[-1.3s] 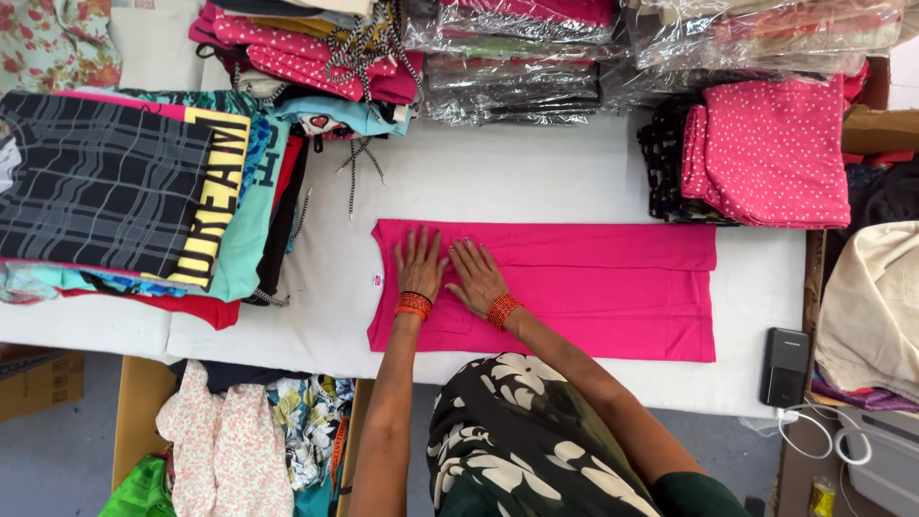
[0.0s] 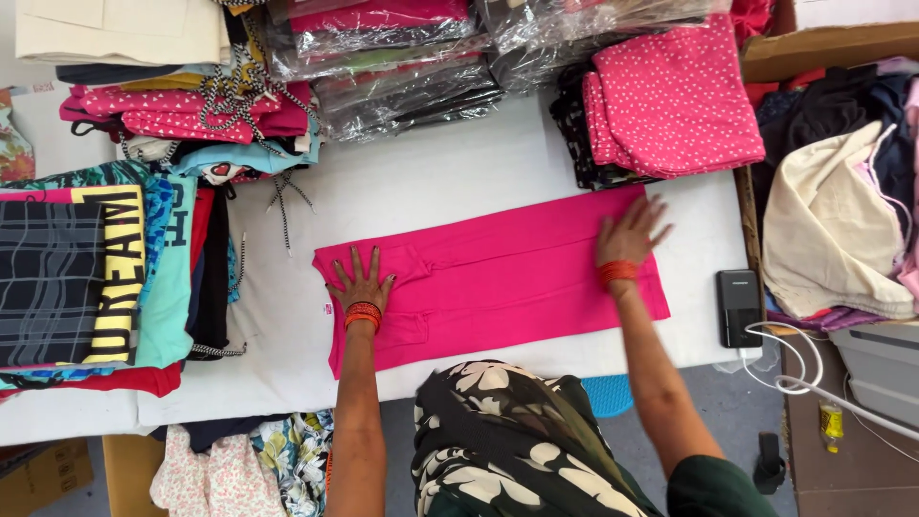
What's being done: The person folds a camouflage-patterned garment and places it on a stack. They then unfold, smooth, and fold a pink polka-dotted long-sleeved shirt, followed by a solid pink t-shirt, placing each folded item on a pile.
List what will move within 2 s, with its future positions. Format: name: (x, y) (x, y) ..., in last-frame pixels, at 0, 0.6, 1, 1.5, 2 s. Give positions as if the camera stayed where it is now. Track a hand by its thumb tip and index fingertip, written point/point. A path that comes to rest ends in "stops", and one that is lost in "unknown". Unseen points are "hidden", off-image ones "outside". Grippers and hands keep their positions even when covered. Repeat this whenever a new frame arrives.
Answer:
left hand: (395, 274)/(375, 246) (391, 274)/(371, 246) (440, 304)/(424, 275) (460, 330)/(444, 303) (460, 329)/(443, 303)
right hand: (606, 213)/(646, 193) (626, 246)/(656, 219) (651, 245)/(662, 247) (645, 232)/(654, 239) (608, 261)/(631, 231)

